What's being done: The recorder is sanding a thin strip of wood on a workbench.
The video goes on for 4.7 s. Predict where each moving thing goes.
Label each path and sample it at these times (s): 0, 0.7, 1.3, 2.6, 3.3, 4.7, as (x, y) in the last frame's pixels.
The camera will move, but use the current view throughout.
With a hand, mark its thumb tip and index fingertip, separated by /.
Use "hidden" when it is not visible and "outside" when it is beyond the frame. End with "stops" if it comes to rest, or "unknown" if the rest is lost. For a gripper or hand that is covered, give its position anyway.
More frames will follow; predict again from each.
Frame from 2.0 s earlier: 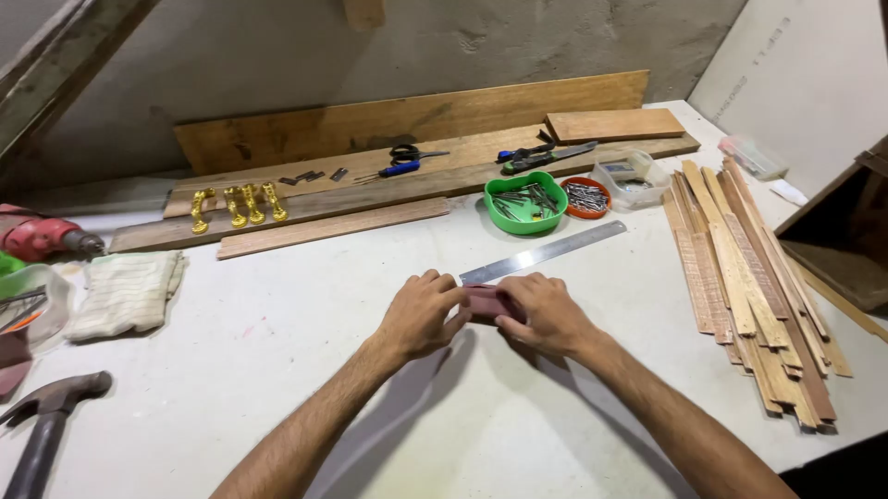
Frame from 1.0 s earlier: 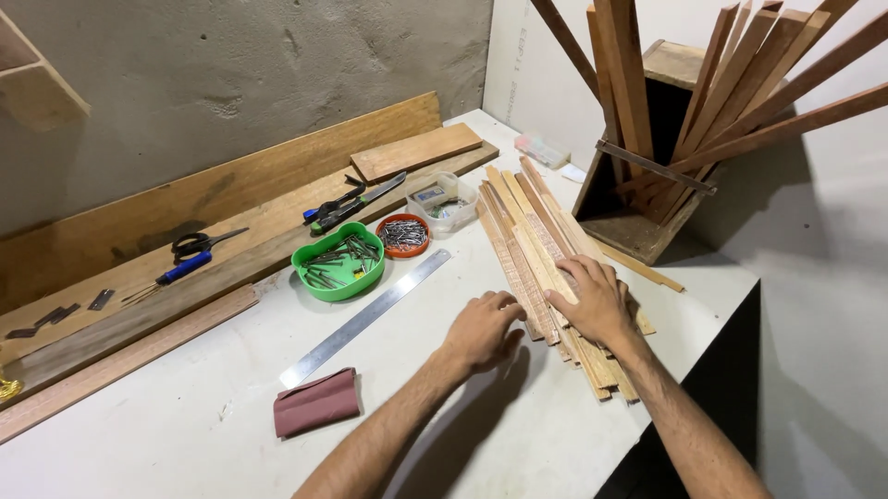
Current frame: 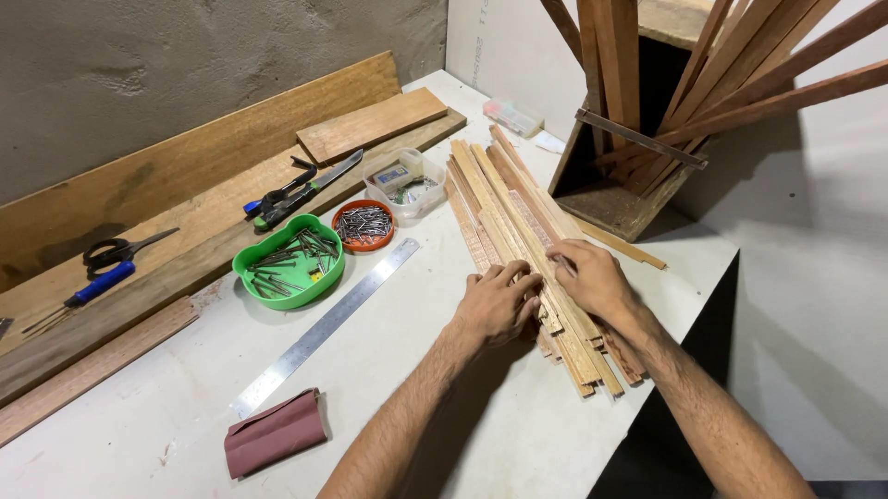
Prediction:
left hand: (536, 301)/(537, 278) (537, 302)/(537, 278) (537, 303)/(537, 279) (527, 314)/(538, 278) (524, 317)/(524, 293) (525, 318)/(547, 303)
right hand: (557, 266)/(551, 251) (565, 266)/(562, 249) (568, 258)/(566, 251) (548, 291)/(558, 236) (554, 274)/(565, 252) (557, 292)/(558, 281)

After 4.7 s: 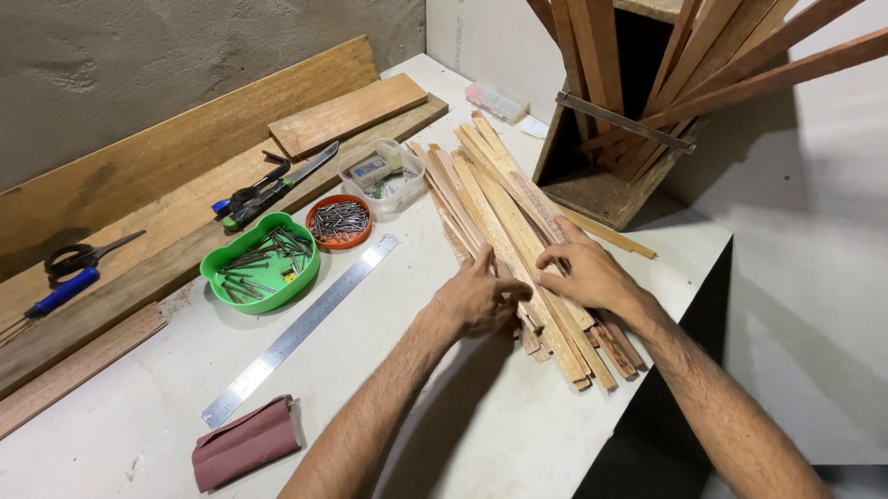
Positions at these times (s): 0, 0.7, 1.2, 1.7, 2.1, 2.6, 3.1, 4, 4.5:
thin wooden strip: hidden hidden hidden (478, 208) (399, 305) (423, 298) (429, 295) (438, 306) hidden
left hand: (508, 312)/(531, 295) (501, 325)/(521, 295) (508, 332)/(522, 289) (506, 335)/(520, 288) (506, 334)/(519, 284) (509, 333)/(520, 275) (503, 334)/(541, 271) (513, 342)/(522, 272) (513, 343)/(524, 276)
right hand: (541, 284)/(542, 272) (549, 268)/(547, 228) (550, 262)/(561, 230) (543, 251)/(553, 232) (539, 251)/(548, 229) (544, 242)/(542, 225) (548, 268)/(561, 241) (554, 265)/(555, 234) (552, 275)/(556, 266)

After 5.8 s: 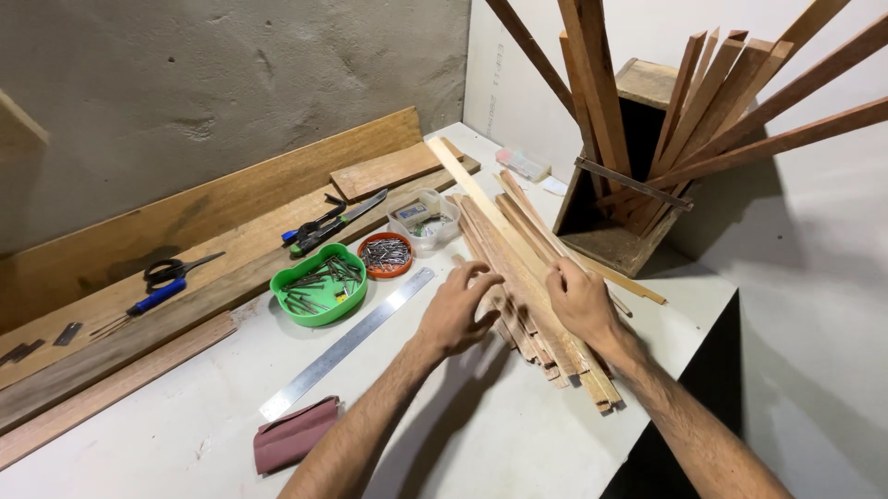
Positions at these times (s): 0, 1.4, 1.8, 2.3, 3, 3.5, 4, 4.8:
folded maroon sandpaper: (293, 437) (288, 405) (194, 437) (272, 348) (258, 371) (251, 385) (226, 404) (174, 443)
thin wooden strip: hidden hidden hidden hidden (154, 481) (150, 497) outside outside
left hand: (496, 317)/(500, 280) outside outside/(119, 497) (146, 486)/(183, 450) (183, 457)/(210, 421) (183, 456)/(212, 424) (143, 473)/(144, 476) outside
right hand: (553, 270)/(552, 280) (252, 455)/(244, 437) (151, 494)/(134, 478) (242, 384)/(232, 377) (231, 411)/(216, 402) (221, 429)/(208, 420) (198, 449)/(181, 444) (143, 498)/(121, 498)

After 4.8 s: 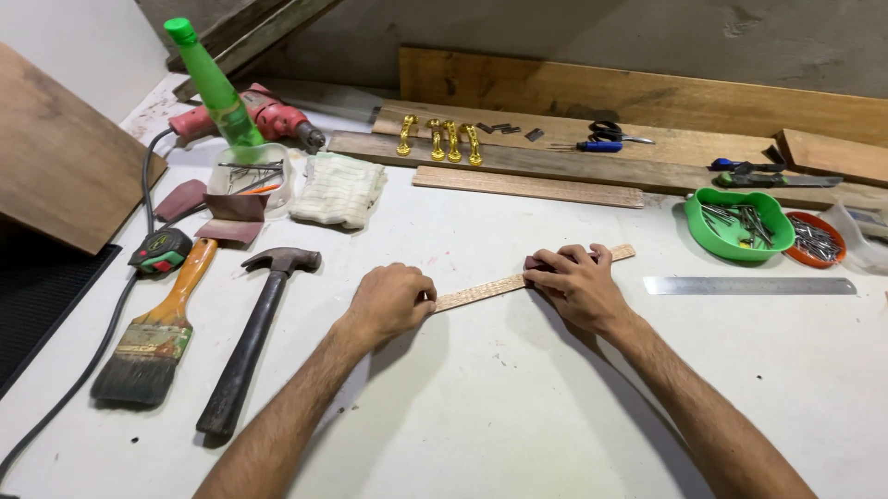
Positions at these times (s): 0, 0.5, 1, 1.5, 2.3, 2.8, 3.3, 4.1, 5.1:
folded maroon sandpaper: (542, 268) (451, 284) (386, 296) (386, 297) (398, 295) (402, 292) (502, 266) (607, 260) (658, 266)
thin wooden strip: (499, 287) (481, 284) (471, 285) (480, 284) (497, 277) (502, 276) (514, 276) (538, 283) (546, 285)
left hand: (429, 305)/(427, 304) (388, 308)/(384, 303) (367, 316)/(364, 312) (366, 321)/(361, 313) (378, 321)/(373, 310) (388, 319)/(378, 306) (406, 317)/(440, 299) (556, 272)/(574, 270) (559, 283)/(579, 280)
right hand: (540, 289)/(528, 278) (449, 305)/(436, 295) (392, 322)/(375, 312) (392, 323)/(381, 310) (401, 322)/(393, 311) (412, 316)/(400, 310) (504, 287)/(494, 281) (603, 281)/(594, 267) (647, 265)/(643, 259)

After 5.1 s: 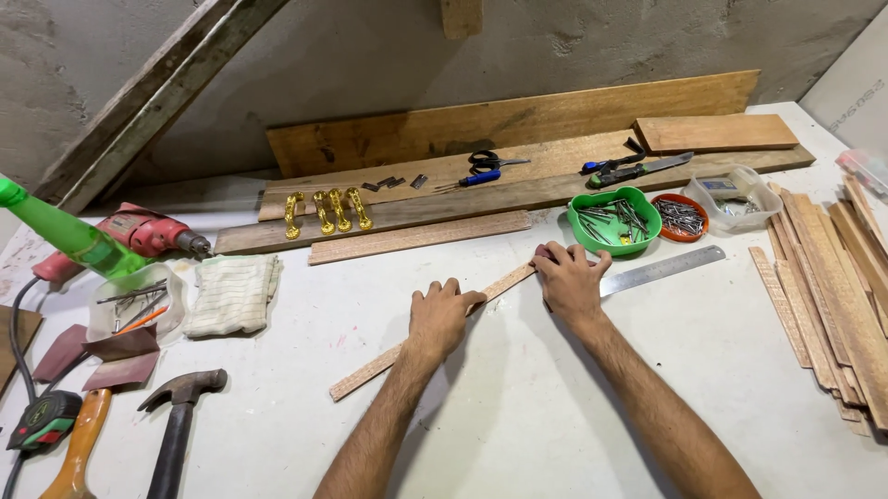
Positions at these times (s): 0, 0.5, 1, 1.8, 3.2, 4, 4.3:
folded maroon sandpaper: (549, 266) (548, 276) (449, 296) (362, 332) (356, 348) (388, 329) (429, 306)
thin wooden strip: (452, 316) (448, 317) (427, 316) (420, 314) (416, 326) (423, 322) (431, 315)
left hand: (462, 311)/(482, 301) (459, 311)/(474, 303) (359, 369)/(352, 357) (346, 359)/(335, 334) (314, 385)/(310, 377) (314, 377)/(317, 372) (334, 364)/(332, 355)
right hand: (540, 268)/(536, 263) (537, 262)/(534, 258) (451, 316)/(441, 307) (370, 354)/(357, 343) (364, 366)/(349, 354) (395, 348)/(387, 343) (437, 325)/(426, 317)

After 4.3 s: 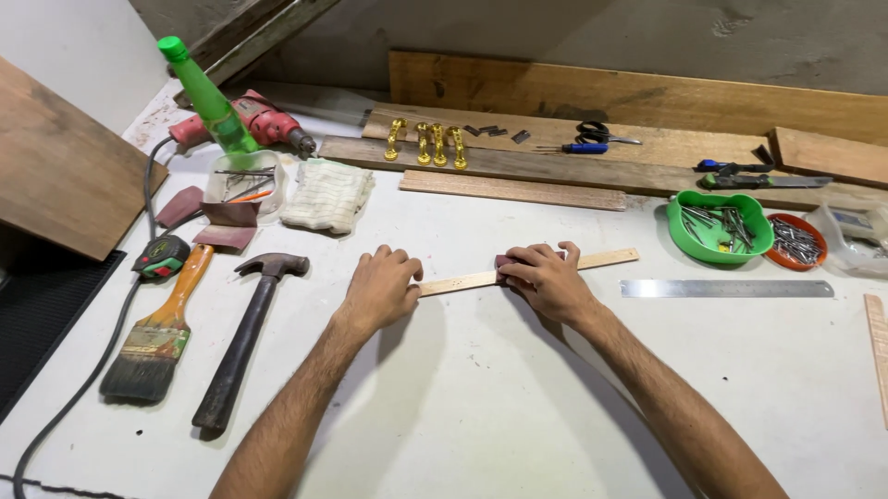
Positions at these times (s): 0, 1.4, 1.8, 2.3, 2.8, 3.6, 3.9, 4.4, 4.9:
folded maroon sandpaper: (511, 265) (633, 256) (612, 259) (554, 266) (545, 260) (385, 282) (387, 282) (415, 272) (416, 271)
thin wooden strip: (513, 273) (509, 285) (508, 282) (503, 282) (490, 276) (481, 268) (470, 248) (458, 248) (439, 257)
left hand: (413, 290)/(413, 281) (521, 277)/(530, 273) (532, 283)/(534, 275) (525, 286)/(527, 266) (384, 306)/(383, 298) (364, 297)/(366, 261) (363, 297)/(363, 261) (367, 301)/(370, 289) (346, 317)/(347, 303)
right hand: (513, 285)/(504, 275) (632, 268)/(621, 253) (613, 274)/(604, 264) (551, 286)/(543, 272) (546, 278)/(538, 266) (391, 306)/(376, 292) (394, 304)/(376, 287) (411, 288)/(398, 275) (414, 288)/(407, 281)

